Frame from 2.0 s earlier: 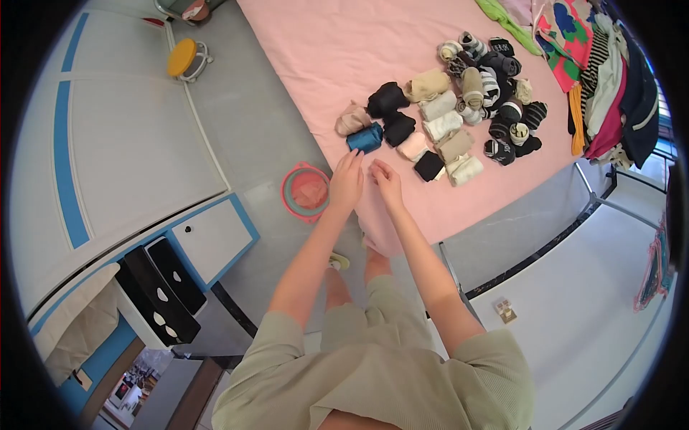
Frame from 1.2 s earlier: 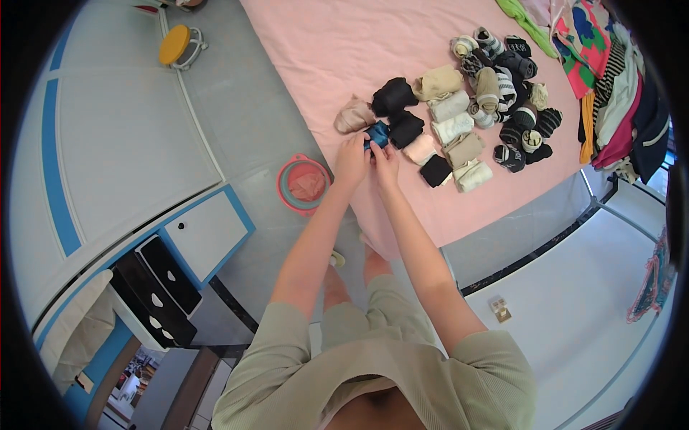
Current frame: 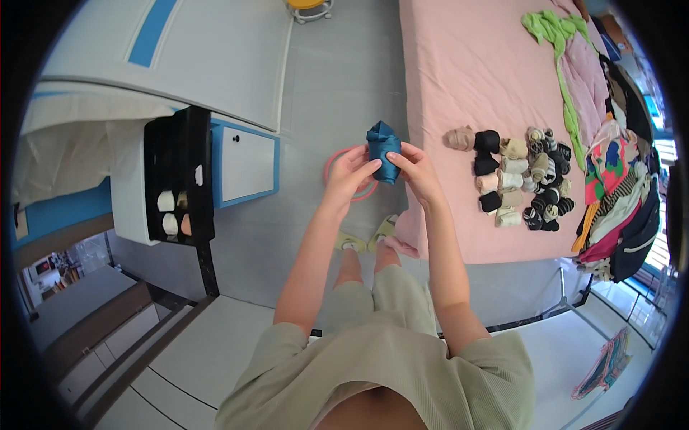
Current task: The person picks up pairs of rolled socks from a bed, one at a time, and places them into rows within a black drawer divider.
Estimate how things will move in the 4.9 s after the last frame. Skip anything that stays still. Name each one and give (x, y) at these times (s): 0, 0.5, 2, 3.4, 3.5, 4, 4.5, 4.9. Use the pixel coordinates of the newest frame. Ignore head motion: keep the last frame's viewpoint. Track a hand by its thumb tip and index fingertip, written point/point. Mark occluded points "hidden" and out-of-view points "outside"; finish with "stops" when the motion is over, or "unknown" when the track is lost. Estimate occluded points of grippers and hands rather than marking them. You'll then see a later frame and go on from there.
teal blue fabric roll: (383, 152) (281, 189) (179, 212) (173, 177) stops
left hand: (378, 162)/(375, 146) (281, 201)/(287, 182) (175, 218)/(180, 207) (184, 182)/(173, 178) (185, 184)/(173, 181) (184, 185)/(173, 182) (186, 182)/(177, 174) (188, 189)/(177, 179)
right hand: (390, 154)/(386, 149) (292, 184)/(285, 178) (175, 203)/(181, 188) (179, 175)/(178, 168) (180, 175)/(179, 169) (186, 174)/(178, 170) (179, 171)/(174, 171) (181, 166)/(178, 170)

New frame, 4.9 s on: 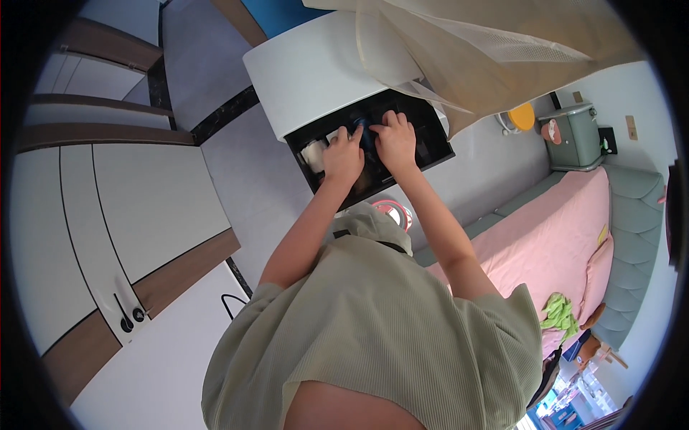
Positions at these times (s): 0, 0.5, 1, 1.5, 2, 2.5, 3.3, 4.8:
left hand: (356, 149)/(361, 128) (351, 157)/(359, 139) (335, 167)/(343, 154) (332, 196)/(344, 184) (372, 256)/(389, 255) (400, 310)/(411, 311) (426, 310)/(429, 307) (455, 300)/(465, 296)
right hand: (380, 136)/(373, 130) (382, 141)/(375, 133) (372, 165)/(369, 158) (366, 210)/(366, 202) (383, 272)/(388, 266) (395, 321)/(401, 317) (425, 318)/(431, 315) (456, 302)/(458, 298)

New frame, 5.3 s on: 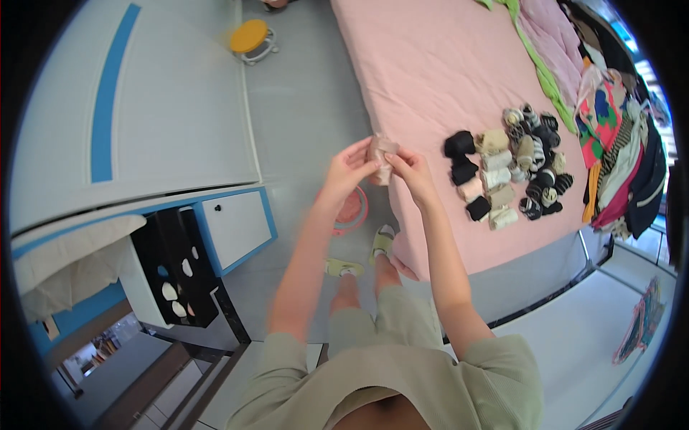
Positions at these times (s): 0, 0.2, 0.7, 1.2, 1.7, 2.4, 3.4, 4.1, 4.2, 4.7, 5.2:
dusty pink satin roll: (380, 158) (329, 185) (196, 280) (188, 329) (191, 347) (169, 312) (179, 265) (185, 263) stops
left hand: (379, 163)/(370, 139) (332, 191)/(321, 164) (206, 284)/(190, 254) (196, 332)/(180, 305) (198, 352)/(182, 329) (177, 315)/(157, 299) (189, 267)/(169, 271) (190, 273)/(181, 270) (191, 272)/(183, 270) (191, 264)/(180, 265) (190, 267)/(183, 265)
right hand: (386, 155)/(379, 150) (342, 179)/(335, 174) (204, 265)/(202, 257) (186, 317)/(188, 299) (185, 336)/(191, 321) (165, 300)/(176, 296) (183, 257)/(184, 248) (185, 259)/(189, 243) (183, 261)/(187, 246) (185, 258)/(178, 261) (185, 250)/(181, 255)

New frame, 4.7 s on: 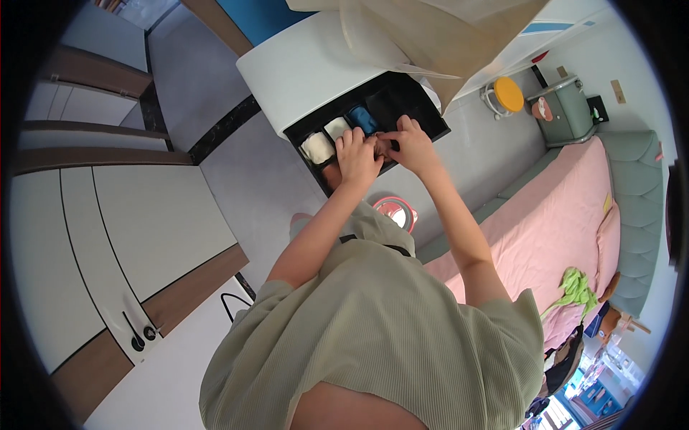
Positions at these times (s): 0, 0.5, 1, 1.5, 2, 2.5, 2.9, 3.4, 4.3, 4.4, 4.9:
left hand: (380, 155)/(375, 141) (378, 156)/(376, 145) (371, 159)/(378, 151) (353, 152)/(361, 146) (325, 164)/(334, 158) (319, 198)/(327, 192) (362, 227)/(371, 225) (424, 302)/(429, 302) (430, 330)/(431, 331) (430, 328)/(431, 329) (441, 326)/(448, 323)
right hand: (390, 150)/(382, 140) (393, 145)/(384, 138) (394, 146)/(386, 139) (400, 139)/(398, 136) (365, 170)/(363, 165) (353, 225)/(350, 221) (381, 253)/(379, 248) (418, 312)/(419, 306) (428, 337)/(429, 333) (430, 335)/(432, 332) (436, 325)/(433, 327)

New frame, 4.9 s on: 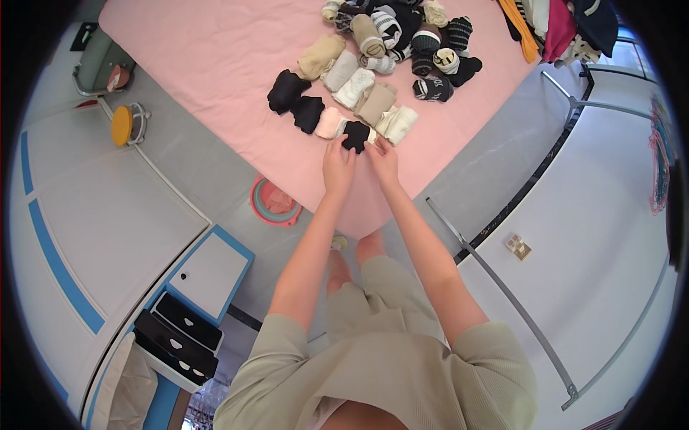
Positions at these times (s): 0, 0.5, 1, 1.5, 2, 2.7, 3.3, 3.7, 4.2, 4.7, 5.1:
black roll with white edge: (355, 135) (357, 137) (351, 150) (298, 190) (215, 283) (195, 389) (202, 394) (196, 388) (167, 362) (159, 346) (161, 342)
left hand: (353, 150)/(346, 136) (357, 147)/(345, 135) (359, 153)/(344, 142) (309, 186)/(291, 176) (231, 267)/(215, 261) (197, 378)/(194, 372) (209, 389)/(204, 383) (200, 386)/(198, 382) (172, 360)/(172, 359) (164, 341)/(166, 341) (165, 335)/(168, 335)
right hand: (365, 144)/(377, 136) (364, 140)/(369, 136) (361, 153)/(364, 148) (318, 176)/(322, 168) (235, 266)/(231, 255) (208, 381)/(190, 373) (204, 386)/(195, 381) (193, 374)/(187, 371) (165, 350)/(160, 347) (155, 336)/(151, 335) (154, 335)/(151, 334)

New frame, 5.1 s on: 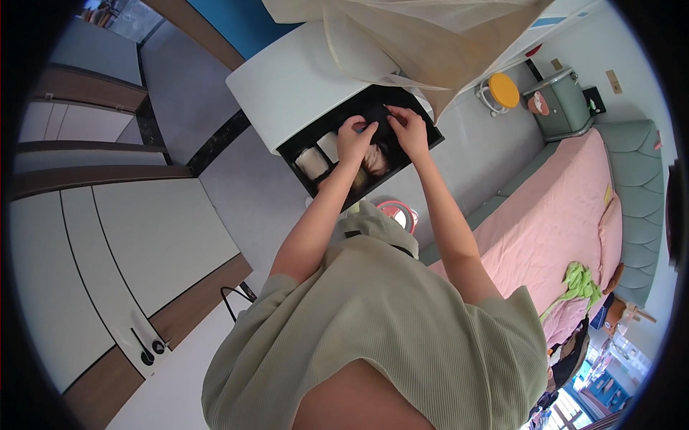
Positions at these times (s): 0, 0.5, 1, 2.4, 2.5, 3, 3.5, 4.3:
left hand: (374, 123)/(365, 120) (372, 124)/(360, 124) (371, 131)/(368, 121) (354, 171)/(359, 167) (357, 182)/(363, 177) (390, 243)/(396, 242) (417, 300)/(420, 299) (432, 325)/(431, 326)
right hand: (390, 117)/(389, 107) (387, 119)/(387, 113) (392, 122)/(388, 116) (384, 190)/(382, 183) (383, 203)/(381, 196) (393, 262)/(394, 255) (410, 308)/(413, 304) (435, 338)/(438, 334)

